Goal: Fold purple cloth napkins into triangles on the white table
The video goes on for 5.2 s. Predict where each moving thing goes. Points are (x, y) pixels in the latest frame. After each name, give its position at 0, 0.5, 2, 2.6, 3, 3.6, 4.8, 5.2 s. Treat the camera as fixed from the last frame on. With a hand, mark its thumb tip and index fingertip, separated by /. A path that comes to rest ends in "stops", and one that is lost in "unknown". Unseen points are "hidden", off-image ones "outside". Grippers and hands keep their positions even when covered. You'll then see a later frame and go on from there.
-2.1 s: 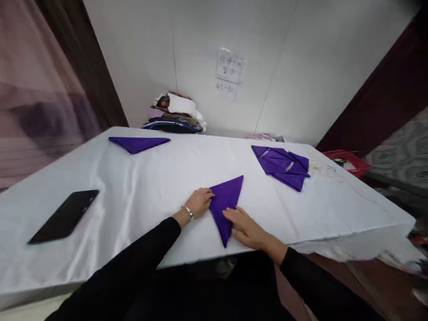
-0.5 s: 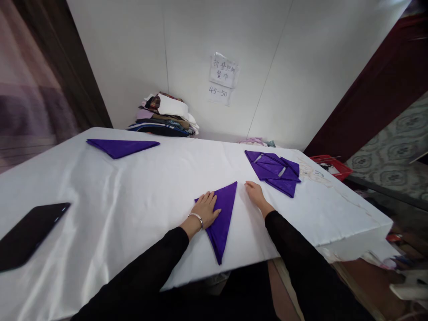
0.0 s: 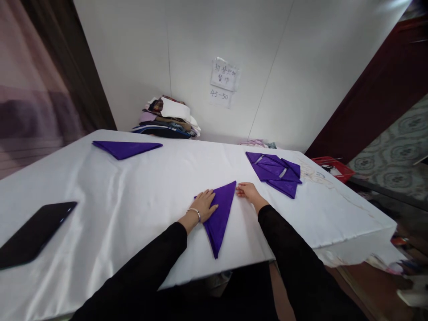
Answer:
left hand: (217, 205)/(216, 194) (208, 196)/(207, 191) (205, 195)/(204, 197) (206, 196)/(206, 196) (206, 196)/(205, 198) (207, 194)/(205, 200) (206, 206)/(220, 200) (206, 206)/(220, 200)
right hand: (237, 186)/(237, 185) (237, 186)/(235, 185) (236, 184)/(232, 180) (235, 185)/(234, 182) (235, 184)/(234, 182) (232, 185)/(237, 186) (237, 180)/(238, 177) (216, 192)/(219, 184)

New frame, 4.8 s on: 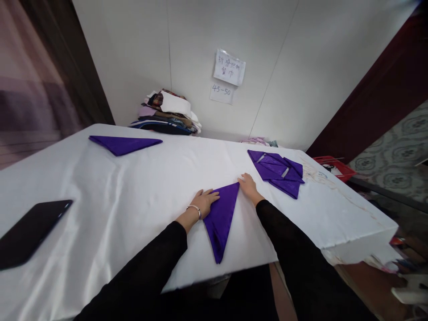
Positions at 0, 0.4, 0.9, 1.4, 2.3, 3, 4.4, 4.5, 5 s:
purple cloth napkin: (220, 214) (220, 215) (219, 216) (221, 213) (218, 202) stops
left hand: (207, 205)/(221, 199) (208, 205)/(221, 199) (207, 204)/(220, 199) (208, 205)/(221, 199) (205, 195)/(215, 189) (203, 193)/(208, 187) (229, 223)/(231, 212) (228, 221)/(226, 206) (218, 210)/(210, 196)
right hand: (239, 179)/(240, 176) (217, 191)/(221, 183) (226, 182)/(230, 176) (233, 197)/(234, 187) (230, 184)/(234, 174) (214, 220)/(213, 206) (200, 285)/(194, 250) (201, 287)/(194, 251) (211, 270)/(200, 240)

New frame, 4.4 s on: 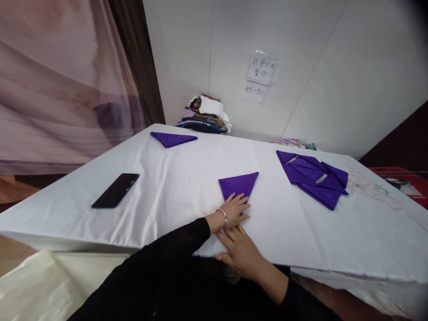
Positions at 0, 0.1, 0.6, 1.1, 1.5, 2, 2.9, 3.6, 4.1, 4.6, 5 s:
left hand: (248, 215)/(251, 206) (247, 214)/(248, 200) (239, 202)/(233, 188) (240, 202)/(233, 188) (239, 203)/(234, 188) (240, 202)/(234, 188) (228, 190)/(233, 187) (231, 185)/(230, 182) (227, 183)/(227, 177) stops
right hand: (217, 258)/(214, 229) (217, 260)/(215, 230) (227, 247)/(220, 221) (238, 183)/(242, 175) (248, 174)/(253, 169) (246, 187)/(243, 178) (241, 215)/(230, 205) (252, 183)/(251, 182) (252, 179)/(256, 173) (252, 176)/(255, 172) (254, 176)/(255, 170)

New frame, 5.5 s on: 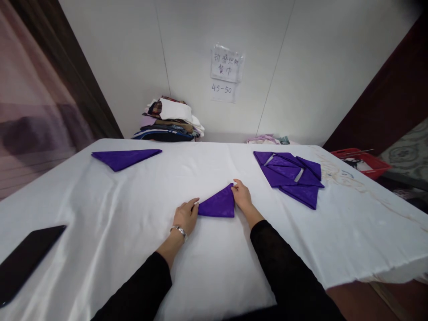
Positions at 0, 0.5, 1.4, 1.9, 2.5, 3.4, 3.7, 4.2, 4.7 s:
left hand: (197, 204)/(199, 199) (199, 205)/(200, 199) (198, 207)/(197, 200) (205, 198)/(209, 188) (225, 205)/(221, 192) (225, 206)/(220, 193) (220, 213)/(211, 195) (189, 226)/(193, 216) (225, 207)/(214, 191)
right hand: (233, 188)/(232, 180) (233, 187)/(231, 179) (230, 185)/(229, 185) (230, 184)/(229, 183) (229, 181)/(230, 180) (212, 184)/(214, 177) unknown

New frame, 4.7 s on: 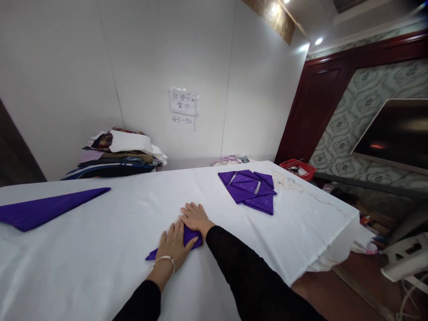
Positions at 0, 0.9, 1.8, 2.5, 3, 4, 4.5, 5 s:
purple cloth napkin: (184, 239) (184, 239) (181, 242) (185, 239) (185, 237) (187, 236) (186, 236) (186, 248)
left hand: (195, 239)/(181, 224) (193, 235)/(181, 220) (151, 279)/(153, 263) (194, 242)/(183, 225) (195, 241)/(184, 226) (196, 241)/(185, 226) (190, 233)/(186, 225) (182, 243)/(184, 230)
right hand: (180, 217)/(180, 211) (179, 218)/(180, 210) (178, 218)/(179, 211) (179, 213)/(183, 206) (189, 199)/(195, 194) (199, 198)/(201, 194) (197, 236)/(197, 220) (208, 239)/(207, 224)

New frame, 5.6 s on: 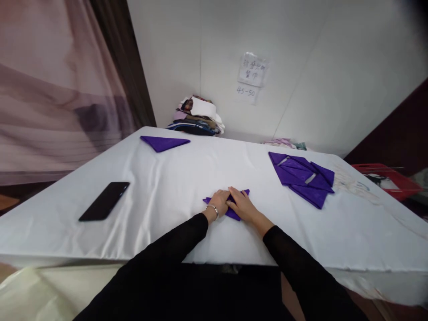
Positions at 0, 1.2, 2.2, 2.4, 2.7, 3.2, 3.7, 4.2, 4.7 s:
purple cloth napkin: (230, 205) (231, 206) (227, 208) (228, 212) (231, 216) (230, 214) (262, 188) (272, 174) (266, 169)
left hand: (228, 201)/(233, 195) (211, 203)/(208, 205) (209, 196)/(205, 197) (212, 193)/(207, 190) (219, 196)/(214, 189) (220, 193)/(214, 185) (225, 191)/(224, 186) (239, 185)/(237, 176) (237, 185)/(234, 176)
right hand: (229, 201)/(227, 187) (234, 200)/(234, 192) (238, 202)/(237, 198) (241, 207)/(241, 205) (245, 216)/(241, 207) (230, 205)/(227, 200) (263, 180)/(263, 176) (274, 169)/(274, 166) (269, 163)/(270, 161)

